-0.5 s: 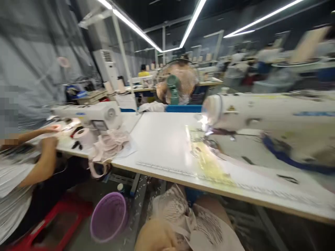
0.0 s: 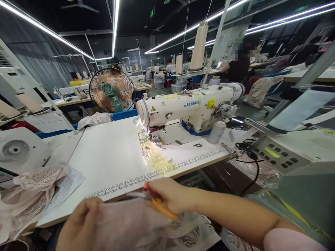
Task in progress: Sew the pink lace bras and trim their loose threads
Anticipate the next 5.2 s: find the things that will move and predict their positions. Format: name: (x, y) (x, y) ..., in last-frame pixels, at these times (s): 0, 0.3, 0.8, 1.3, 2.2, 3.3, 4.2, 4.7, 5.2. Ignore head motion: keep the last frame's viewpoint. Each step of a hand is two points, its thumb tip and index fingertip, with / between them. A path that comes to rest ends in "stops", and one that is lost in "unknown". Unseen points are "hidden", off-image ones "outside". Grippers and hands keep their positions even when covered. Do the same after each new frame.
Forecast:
red and yellow handled scissors: (153, 200) (137, 167) (146, 177) (150, 195) (163, 200) (177, 206) (190, 228) (164, 206) (162, 213)
pink lace bra: (133, 227) (131, 191) (139, 198) (145, 218) (151, 229) (152, 241) (166, 250) (175, 240) (172, 242)
left hand: (97, 200)/(96, 212) (116, 180)/(116, 174) (132, 186)/(131, 192) (138, 195)/(144, 198) unknown
right hand: (152, 204)/(153, 197) (134, 176)/(139, 171) (142, 189)/(151, 179) (154, 194)/(159, 188) (159, 207)/(167, 200) (174, 211)/(180, 208) (187, 238)/(193, 229) (160, 218)/(166, 209) (161, 223)/(163, 215)

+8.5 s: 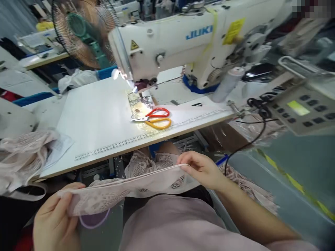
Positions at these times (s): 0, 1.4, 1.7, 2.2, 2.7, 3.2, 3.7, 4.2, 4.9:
red and yellow handled scissors: (153, 119) (153, 119) (150, 119) (157, 151) (152, 173) (170, 178) (171, 181) stops
pink lace bra: (128, 188) (135, 189) (147, 177) (143, 183) (144, 188) stops
right hand: (182, 165)/(183, 167) (179, 172)/(182, 174) (162, 128)/(159, 127) (147, 162)/(150, 158) (143, 185)/(156, 176) (169, 194)/(175, 179) (172, 200)/(180, 184) (168, 199)/(179, 184) (166, 198)/(179, 187)

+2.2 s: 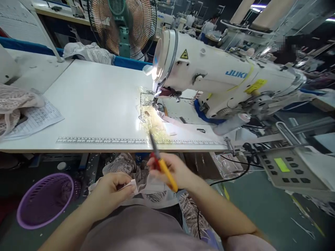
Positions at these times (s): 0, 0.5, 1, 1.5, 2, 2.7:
red and yellow handled scissors: (160, 161) (150, 183) (164, 192) (164, 196) stops
pink lace bra: (139, 192) (138, 199) stops
left hand: (136, 184)/(132, 198) (143, 195)/(140, 204) (142, 190)/(135, 199) (142, 186)/(133, 192) (143, 189)/(140, 195) (145, 189)/(141, 195)
right hand: (151, 171)/(153, 166) (140, 196)/(155, 188) (166, 213)/(167, 195) (167, 220)/(170, 201) (165, 218)/(170, 201) (163, 217)/(170, 204)

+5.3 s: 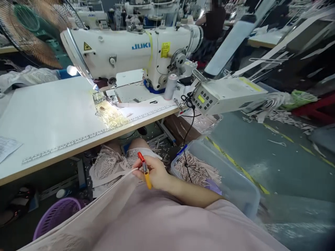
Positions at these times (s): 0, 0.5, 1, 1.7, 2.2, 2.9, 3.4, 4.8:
red and yellow handled scissors: (145, 170) (153, 174) (142, 157) (139, 157) (143, 161) stops
pink lace bra: (86, 220) outside (109, 182) (108, 165) (107, 164) (105, 163) (108, 162) (114, 160)
right hand: (131, 175)/(135, 170) (138, 182)/(140, 178) (137, 158)/(140, 158) (135, 161)/(136, 157) (141, 172)/(147, 159) (141, 170)/(151, 163) (142, 166)/(148, 158) (141, 171)/(149, 161)

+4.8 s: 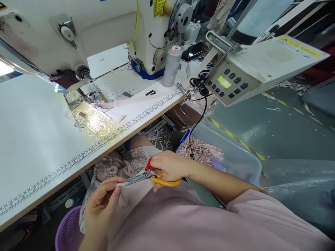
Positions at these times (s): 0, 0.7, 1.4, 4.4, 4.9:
red and yellow handled scissors: (153, 176) (152, 177) (165, 142) (127, 82) (127, 82)
pink lace bra: (115, 194) (115, 193) (121, 204) outside (6, 150)
left hand: (120, 186)/(121, 191) (120, 186)/(121, 190) (114, 194)/(118, 196) unknown
right hand: (152, 190)/(159, 172) (152, 187)/(157, 173) (156, 156)/(170, 144) (73, 169)/(83, 168) (74, 124)/(72, 118)

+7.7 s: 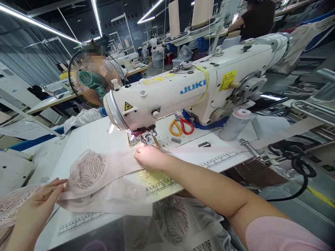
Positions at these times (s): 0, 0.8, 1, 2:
pink lace bra: (102, 181) (100, 177) (101, 175) (103, 167)
left hand: (58, 181)/(61, 186) (143, 155)/(142, 151) (144, 153)/(141, 148) (143, 152)/(141, 145)
right hand: (144, 161)/(141, 161) (156, 180)/(159, 174) unknown

